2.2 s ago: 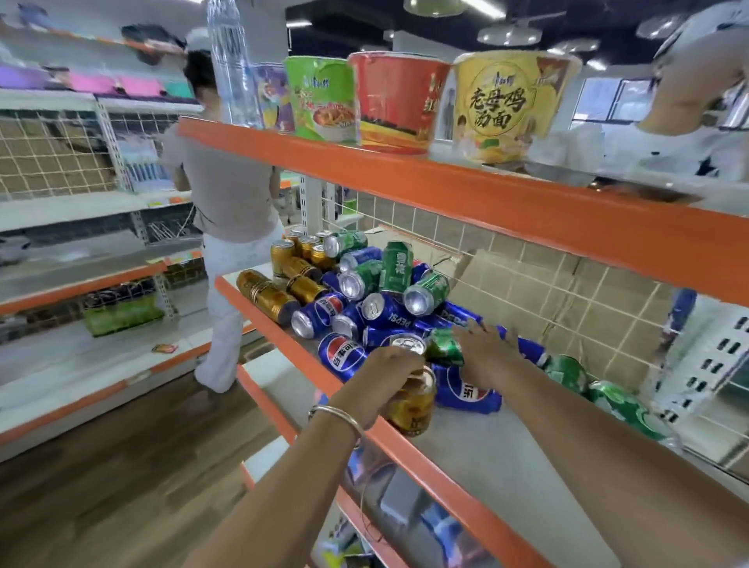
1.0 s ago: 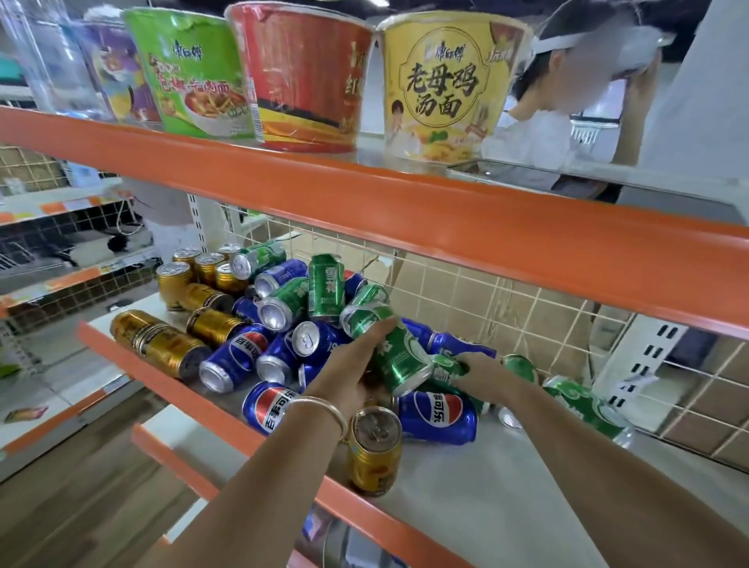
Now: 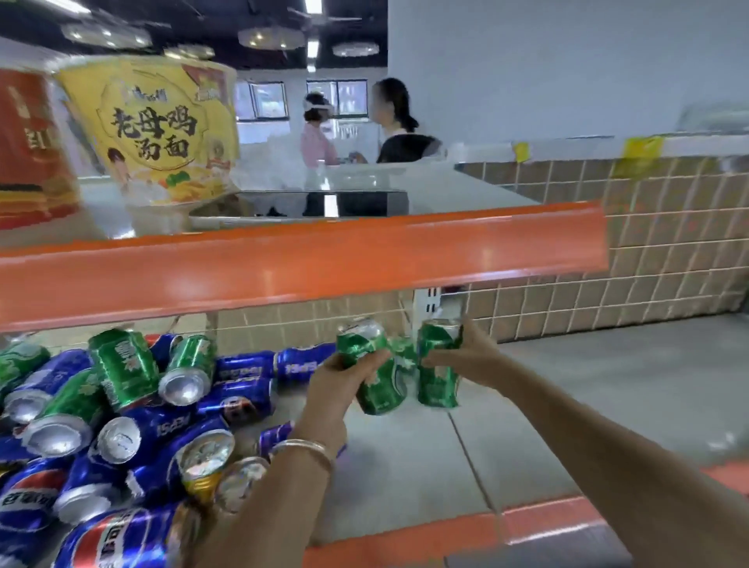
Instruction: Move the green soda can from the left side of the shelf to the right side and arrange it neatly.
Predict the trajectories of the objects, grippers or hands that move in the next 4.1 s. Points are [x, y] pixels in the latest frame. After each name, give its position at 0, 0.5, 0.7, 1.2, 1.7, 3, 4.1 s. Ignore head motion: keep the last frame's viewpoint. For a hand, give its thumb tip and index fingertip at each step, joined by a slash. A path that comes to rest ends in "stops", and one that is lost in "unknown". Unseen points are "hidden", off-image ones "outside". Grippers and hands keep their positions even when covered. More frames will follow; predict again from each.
green soda can: [372, 367] [718, 430] outside outside outside outside hidden
green soda can: [439, 363] outside outside outside outside outside hidden
left hand: [386, 350]/[375, 350] outside/[716, 408] outside outside outside outside/[705, 298] [714, 461]/[674, 450]
right hand: [415, 365]/[443, 330] outside outside outside outside outside [715, 432]/[664, 407]

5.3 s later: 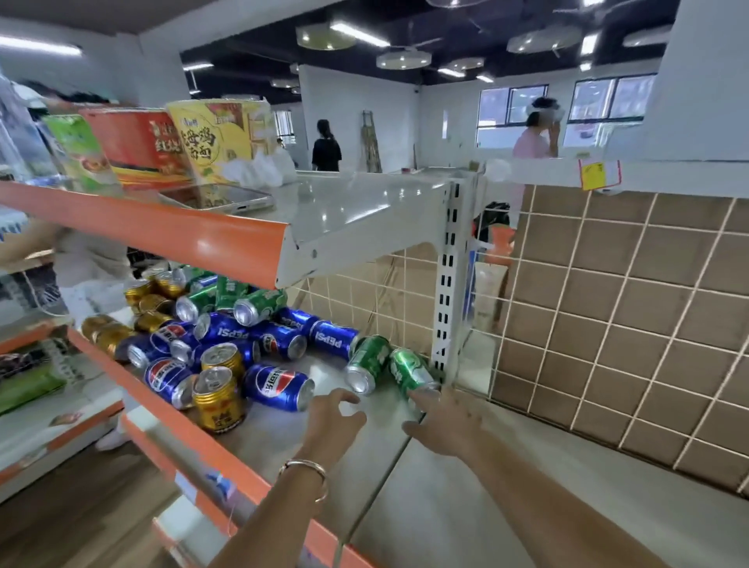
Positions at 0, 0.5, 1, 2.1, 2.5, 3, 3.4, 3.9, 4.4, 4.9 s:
green soda can: [367, 363] [373, 360] [389, 414] outside outside outside outside outside outside outside
green soda can: [413, 374] [408, 376] [412, 381] outside outside outside outside hidden hidden hidden
left hand: [358, 411]/[357, 398] [387, 380]/[364, 351] [388, 382]/[365, 386] outside outside outside outside outside outside/[731, 567] outside/[337, 561]
right hand: [404, 424]/[409, 394] [409, 396]/[418, 361] [402, 391]/[434, 364] outside outside outside outside outside outside/[722, 552] outside/[334, 558]

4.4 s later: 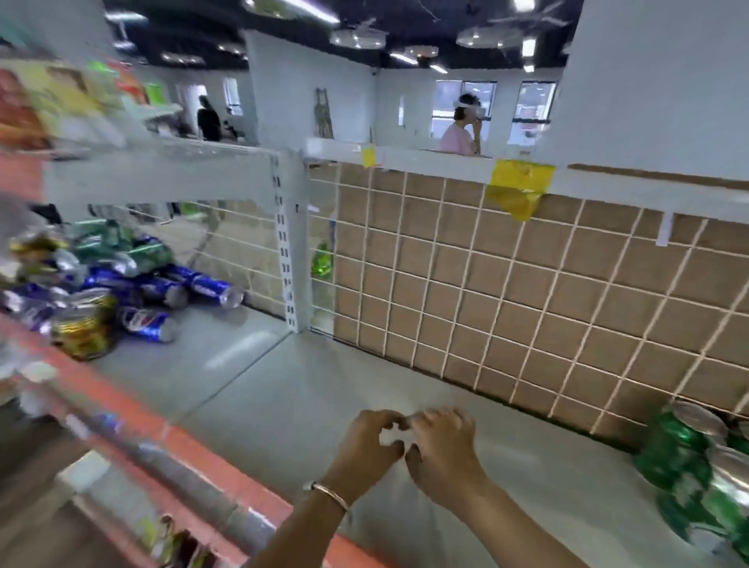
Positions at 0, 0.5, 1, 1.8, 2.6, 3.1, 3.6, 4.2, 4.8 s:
green soda can: hidden [65, 259] [65, 259] [65, 259] [62, 262] [53, 243] [73, 270] [105, 465] [408, 533]
green soda can: hidden [100, 244] [100, 244] [100, 244] [95, 245] [66, 244] [97, 293] outside outside
left hand: [400, 440]/[405, 418] [94, 460]/[115, 435] outside outside [55, 254]/[54, 263] [34, 220]/[66, 236] [62, 263]/[64, 262] [37, 490]/[143, 439] outside/[427, 495]
right hand: [412, 435]/[397, 408] [105, 450]/[111, 431] outside [21, 273]/[32, 263] [55, 241]/[91, 239] [38, 231]/[52, 224] [71, 278]/[96, 263] [60, 524]/[160, 549] outside

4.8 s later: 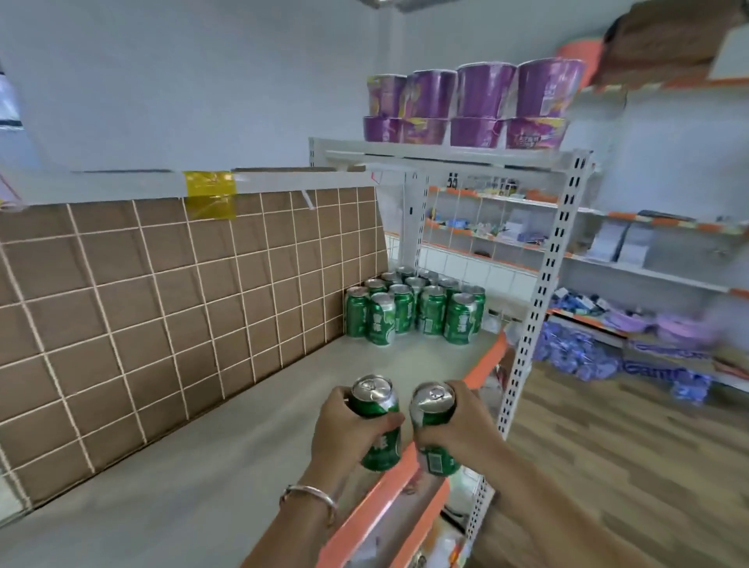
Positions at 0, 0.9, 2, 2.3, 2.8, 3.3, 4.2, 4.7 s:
green soda can: [376, 422] [400, 323] [407, 314] [408, 315] stops
green soda can: [435, 427] [426, 310] [436, 295] stops
left hand: [404, 417]/[366, 395] [419, 320]/[384, 318] [424, 318]/[386, 310] [424, 321]/[386, 315] [422, 310]/[387, 315] [403, 298]/[382, 298] [391, 297]/[369, 302] [378, 320]/[354, 331]
right hand: [408, 439]/[430, 392] [419, 316]/[418, 293] [426, 306]/[413, 276] [425, 299]/[414, 276] [457, 268]/[457, 276] [450, 281]/[453, 282] [445, 272]/[444, 279] [453, 269]/[450, 258]

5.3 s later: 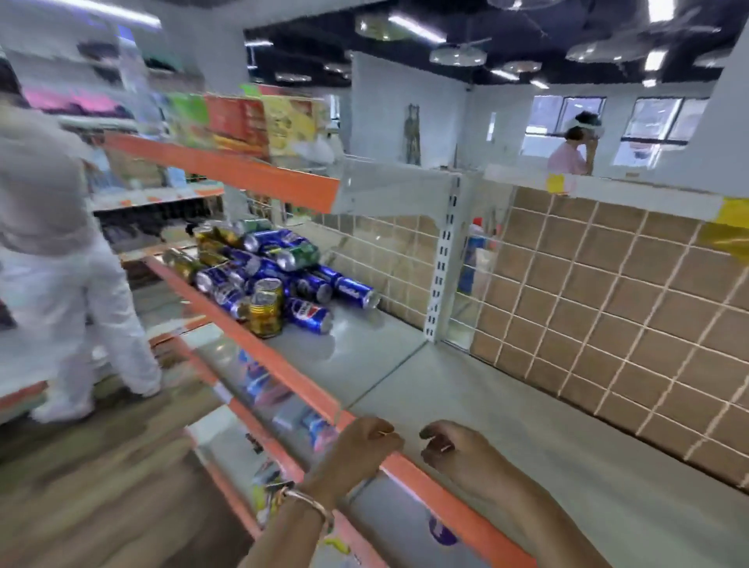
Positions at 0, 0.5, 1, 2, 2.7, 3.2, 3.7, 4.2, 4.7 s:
green soda can: hidden [232, 227] [232, 227] [233, 227] [209, 207] [249, 283] [323, 414] [532, 483] outside
green soda can: [297, 256] [297, 256] [297, 256] [286, 243] [236, 234] [220, 301] [263, 451] [555, 567] outside
left hand: [412, 442]/[402, 441] [207, 389]/[214, 390] [196, 300]/[193, 300] [229, 219]/[224, 216] [206, 200]/[201, 206] [246, 264]/[244, 278] [334, 394]/[317, 421] [553, 470]/[552, 511] outside
right hand: [420, 456]/[415, 440] [234, 378]/[228, 375] [241, 266]/[243, 264] [277, 229]/[276, 236] [215, 219]/[240, 233] [200, 318]/[235, 293] [249, 460]/[319, 443] outside outside

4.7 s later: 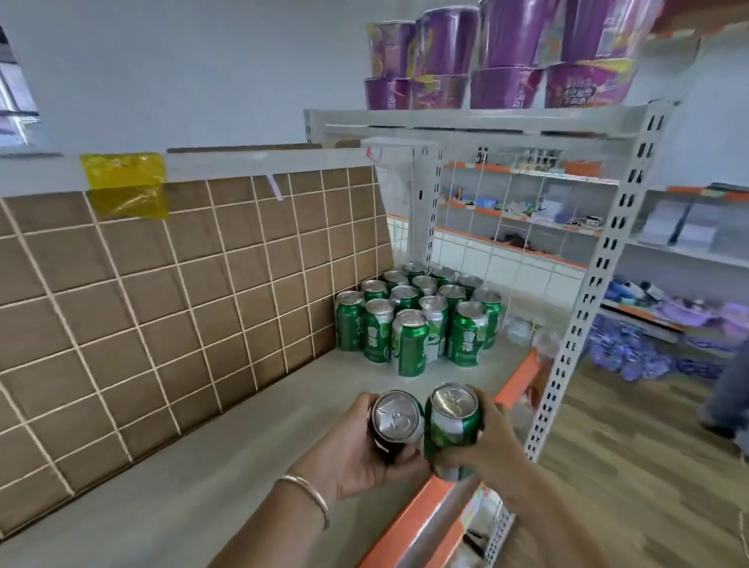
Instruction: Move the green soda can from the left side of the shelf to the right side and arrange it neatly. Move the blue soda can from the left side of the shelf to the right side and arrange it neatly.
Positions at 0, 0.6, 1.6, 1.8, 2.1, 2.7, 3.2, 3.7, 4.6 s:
green soda can: [396, 426] [441, 350] [445, 345] [450, 343] [453, 346] [453, 346] [453, 346] hidden hidden
green soda can: [453, 430] [479, 330] [487, 312] [488, 313] [493, 311] [493, 311] hidden hidden hidden
left hand: [401, 405]/[415, 419] [418, 339]/[412, 350] [464, 367]/[424, 350] [470, 366]/[426, 348] [406, 341]/[384, 342] [418, 367]/[406, 367] [317, 530]/[313, 515] unknown
right hand: [437, 467]/[450, 397] [459, 367]/[465, 303] [467, 344]/[461, 299] [466, 346]/[465, 299] [491, 319]/[490, 294] [470, 333]/[463, 316] [374, 440]/[357, 421] outside unknown

